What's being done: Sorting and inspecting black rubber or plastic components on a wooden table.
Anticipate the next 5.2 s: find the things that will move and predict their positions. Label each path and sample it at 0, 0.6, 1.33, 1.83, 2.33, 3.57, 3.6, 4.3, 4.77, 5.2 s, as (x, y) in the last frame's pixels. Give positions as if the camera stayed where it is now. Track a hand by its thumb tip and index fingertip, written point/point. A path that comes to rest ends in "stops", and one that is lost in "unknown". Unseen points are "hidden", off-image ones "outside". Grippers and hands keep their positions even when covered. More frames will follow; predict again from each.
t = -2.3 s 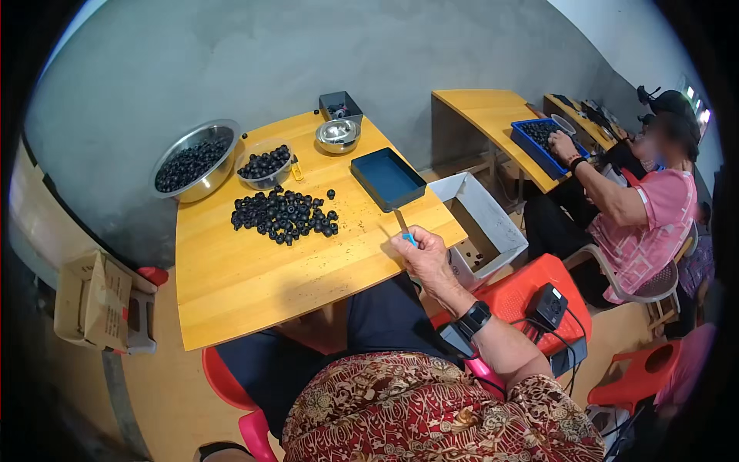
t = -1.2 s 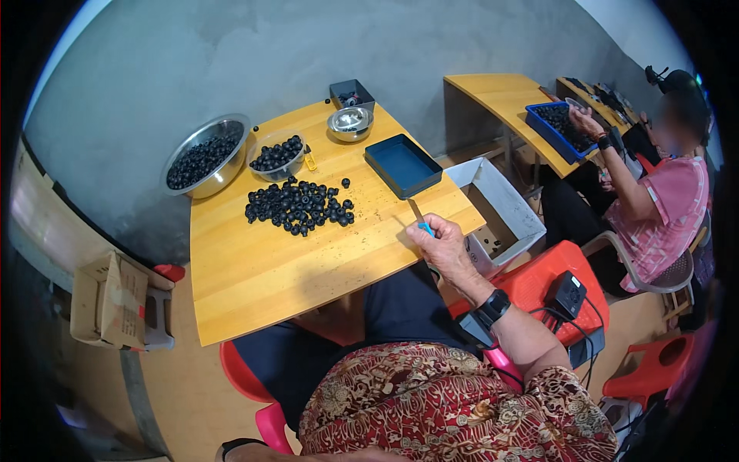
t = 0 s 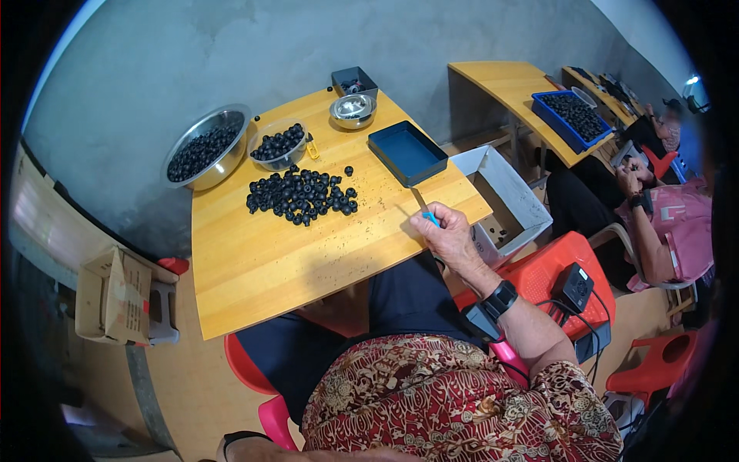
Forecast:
small knife with blue handle: (426, 211) (424, 210) (427, 211) (426, 213) (425, 212) (422, 213) (420, 214) (417, 214) (413, 231) (442, 248)
small round black rubber component: hidden hidden hidden hidden hidden hidden hidden hidden (353, 246) (395, 243)
right hand: (414, 220)/(417, 227) (414, 219)/(416, 225) (414, 221)/(417, 227) (414, 222)/(418, 228) (415, 222)/(417, 228) (416, 220)/(420, 222) (416, 221)/(420, 221) (417, 219)/(419, 227) (410, 241)/(408, 236) (417, 260)/(423, 230)

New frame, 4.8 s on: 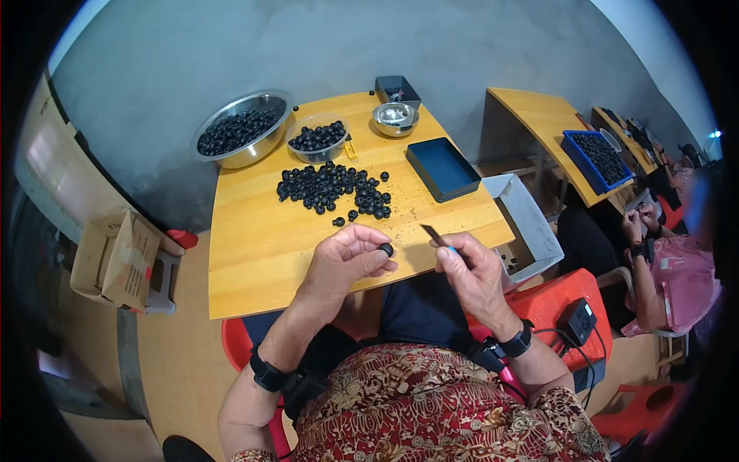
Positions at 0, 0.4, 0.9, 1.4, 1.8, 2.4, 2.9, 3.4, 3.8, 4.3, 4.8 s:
small knife with blue handle: (445, 245) (475, 264) (474, 273) (471, 271) (452, 275) (435, 279) (449, 278) (475, 254) (457, 266) (451, 265) (447, 264)
small round black rubber component: (386, 249) (432, 253) (451, 256) (450, 255) (434, 260) (423, 258) (434, 257) stops
left hand: (384, 256)/(383, 243) (426, 258)/(429, 245) (440, 259)/(448, 247) (442, 263)/(443, 249) (431, 267)/(431, 251) (418, 264)/(420, 253) (427, 261)/(430, 253) (423, 255)/(429, 250) (422, 254)/(428, 249) (422, 258)/(425, 253) (419, 252)/(423, 253)
right hand: (441, 254)/(439, 248) (449, 273)/(460, 245) (456, 272)/(462, 245) (458, 273)/(465, 252) (446, 277)/(450, 254) (434, 280)/(441, 264) (445, 281)/(450, 264) (465, 264)/(477, 244) (453, 275)/(463, 254) (450, 274)/(458, 250) (451, 272)/(457, 248)

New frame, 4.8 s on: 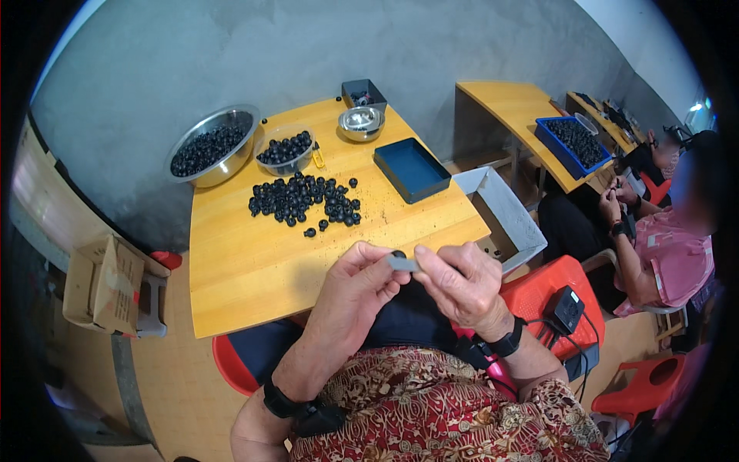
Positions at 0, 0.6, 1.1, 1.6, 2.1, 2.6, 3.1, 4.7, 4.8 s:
small knife with blue handle: (416, 266) (413, 266) (442, 229) (424, 274) (422, 283) (432, 266) (418, 269) (433, 261) (432, 261)
left hand: (384, 256)/(389, 257) (388, 264)/(390, 256) (393, 265)/(395, 261) (396, 266)/(395, 258) (397, 261)/(399, 256) (391, 261)/(394, 255) (388, 260)/(396, 256) (404, 269)/(401, 254) (404, 269)/(402, 254)
right hand: (421, 273)/(423, 249) (425, 276)/(416, 249) (438, 237)/(440, 216) (418, 277)/(420, 250) (421, 281)/(421, 267) (420, 277)/(431, 257) (421, 279)/(423, 254) (420, 269)/(423, 250) (420, 269)/(422, 250)

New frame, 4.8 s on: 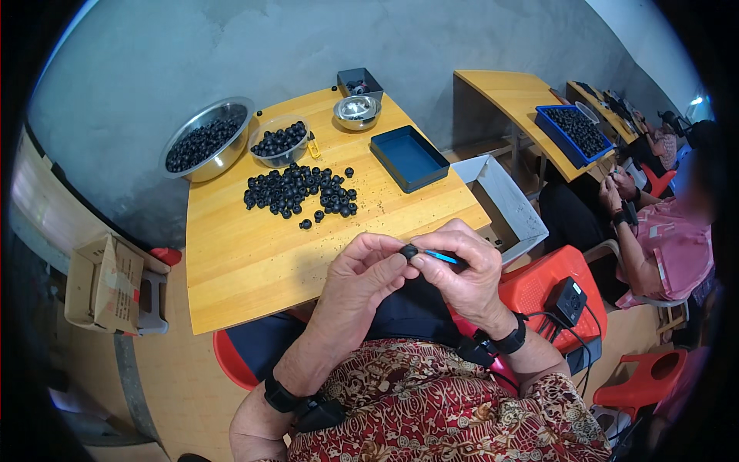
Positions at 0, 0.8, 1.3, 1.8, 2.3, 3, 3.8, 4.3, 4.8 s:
small knife with blue handle: (430, 253) (424, 254) (422, 268) (419, 268) (420, 258) (436, 234) (441, 243) (416, 259) (415, 261)
right hand: (417, 262)/(419, 242) (413, 266)/(412, 242) (414, 271)/(411, 247) (415, 278)/(419, 252) (421, 266)/(422, 240) (432, 244)/(436, 222) (427, 253)/(427, 230) (420, 268)/(422, 242) (421, 269)/(420, 243)

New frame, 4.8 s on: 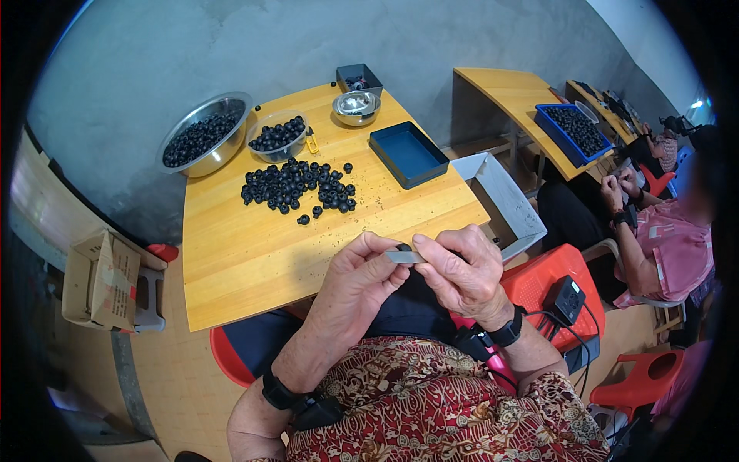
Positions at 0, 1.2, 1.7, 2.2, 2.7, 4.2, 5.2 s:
small knife with blue handle: (416, 258) (417, 268) (418, 271) (424, 249) (422, 255) (441, 252) (438, 249)
small round black rubber component: (403, 248) (404, 249) (401, 248) (402, 244) (404, 251) (420, 248) (417, 247)
left hand: (389, 256)/(395, 244) (389, 253)/(393, 247) (388, 249)/(392, 248) (389, 252)/(391, 242) (398, 260)/(396, 244) (404, 253)/(407, 239) (405, 249)/(405, 235)

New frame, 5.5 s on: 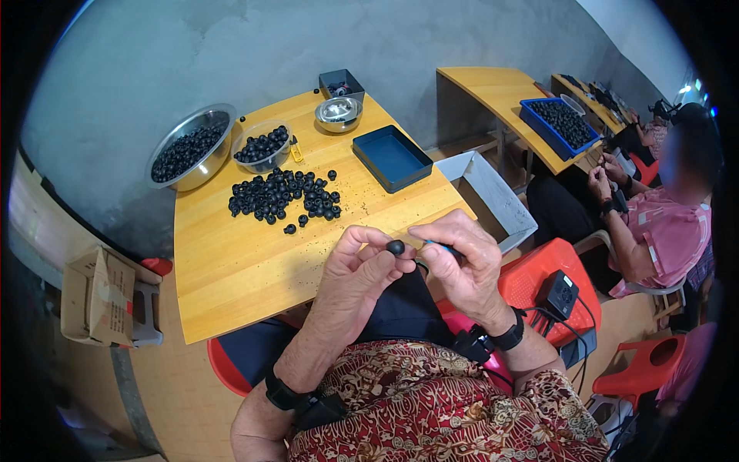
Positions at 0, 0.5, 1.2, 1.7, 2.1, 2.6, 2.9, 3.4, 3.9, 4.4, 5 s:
small knife with blue handle: (430, 243) (428, 244) (413, 252) (411, 260) (408, 259) (408, 265) (411, 261) (414, 261) (414, 267) (418, 256) (410, 252)
right hand: (418, 253)/(419, 231) (417, 255)/(417, 231) (406, 257)/(407, 236) (413, 259)/(406, 238) (412, 262)/(401, 235) (410, 265)/(399, 244) (412, 263)/(403, 243) (411, 264)/(405, 239) (412, 267)/(403, 241) (410, 266)/(415, 236) (407, 260)/(415, 240)

